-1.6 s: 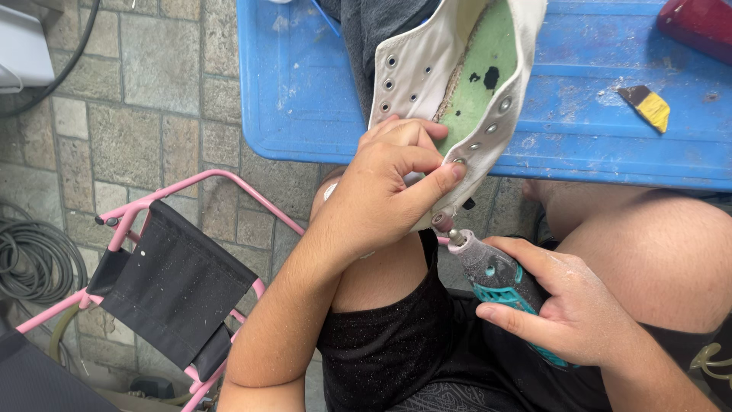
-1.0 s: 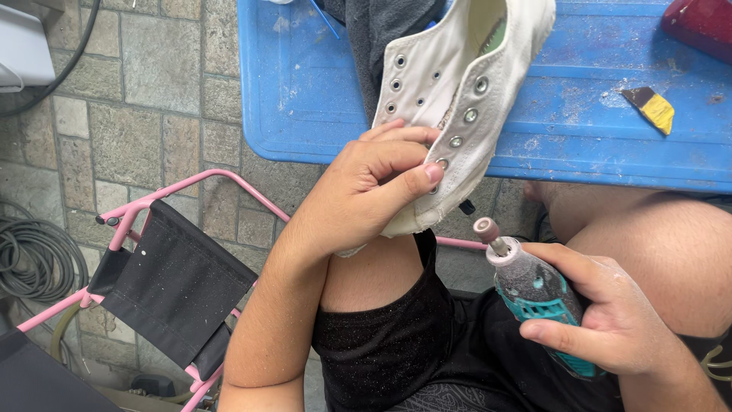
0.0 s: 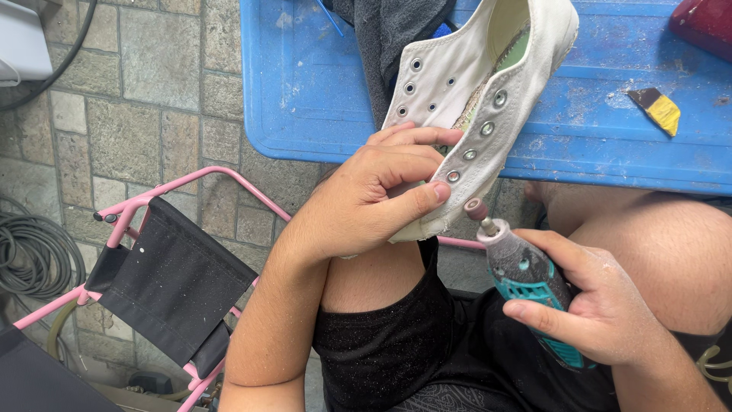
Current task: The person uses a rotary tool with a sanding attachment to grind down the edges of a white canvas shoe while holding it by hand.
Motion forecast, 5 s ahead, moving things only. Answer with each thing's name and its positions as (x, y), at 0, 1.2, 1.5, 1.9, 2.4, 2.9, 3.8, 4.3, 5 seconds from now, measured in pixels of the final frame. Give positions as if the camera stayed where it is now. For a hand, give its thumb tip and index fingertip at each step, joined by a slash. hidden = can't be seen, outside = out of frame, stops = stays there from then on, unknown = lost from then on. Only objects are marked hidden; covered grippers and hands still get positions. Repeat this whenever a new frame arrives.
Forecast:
white canvas shoe: (478, 109) (437, 77) (440, 75) (352, 105) (387, 132) (383, 124) (391, 146) (355, 165) (397, 164)
teal rotary tool: (533, 292) (569, 305) (582, 302) (631, 316) (630, 299) (620, 281) (598, 295) (608, 296) (583, 297)
left hand: (444, 195)/(458, 191) (428, 193)/(428, 129) (392, 215)/(433, 142) (460, 240)/(443, 166) (464, 156)/(460, 133) (493, 170)/(471, 137) (465, 189)/(470, 183) (399, 180)/(409, 166) (472, 181)/(470, 180)
right hand: (510, 311)/(504, 240) (565, 333)/(540, 256) (576, 331)/(551, 253) (650, 351)/(583, 259) (618, 320)/(591, 246) (608, 298)/(582, 230) (581, 316)/(560, 246) (601, 323)/(571, 248) (560, 316)/(538, 252)

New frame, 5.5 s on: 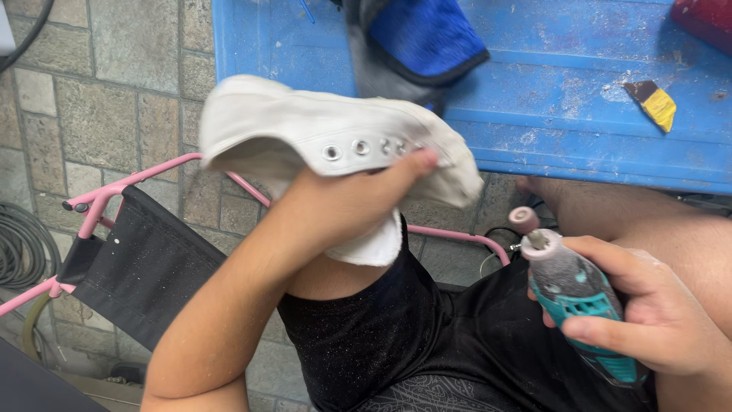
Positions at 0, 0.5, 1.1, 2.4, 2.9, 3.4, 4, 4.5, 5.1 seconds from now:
white canvas shoe: (343, 143) (392, 203) (406, 198) (411, 122) (397, 105) (420, 118) (408, 121) (415, 115) (415, 115)
teal rotary tool: (579, 307) (602, 335) (611, 337) hidden hidden (625, 276) (619, 297) (607, 300) (598, 296)
left hand: (445, 151)/(448, 141) (407, 224)/(425, 218) (401, 246)/(439, 217) (487, 150)/(487, 138) (477, 138)/(472, 125) (492, 158)/(497, 141) (485, 161)/(482, 146) (489, 158)/(489, 142) (490, 159)/(491, 141)
right hand: (570, 332)/(540, 257) (649, 376)/(550, 292) (653, 376)/(553, 290) unknown

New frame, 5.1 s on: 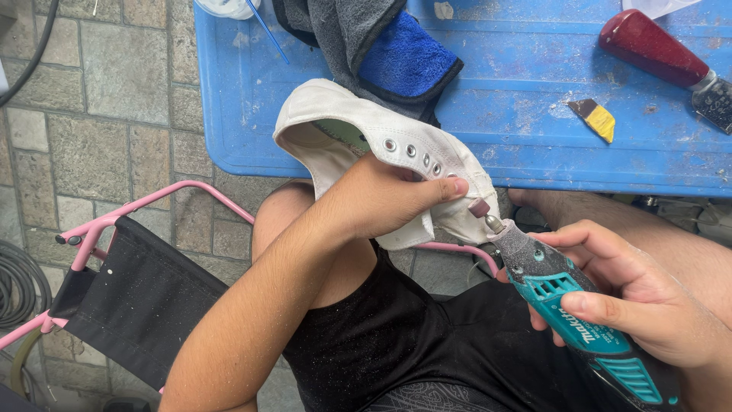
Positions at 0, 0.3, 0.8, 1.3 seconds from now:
white canvas shoe: (389, 149) (387, 148) (307, 187) (344, 223)
left hand: (460, 186)/(461, 169) (459, 185)/(460, 169) (405, 196)/(403, 191) (406, 225)/(403, 194)
right hand: (567, 301)/(529, 246) (564, 304)/(528, 250) (591, 314)/(548, 246) (564, 341)/(532, 263)

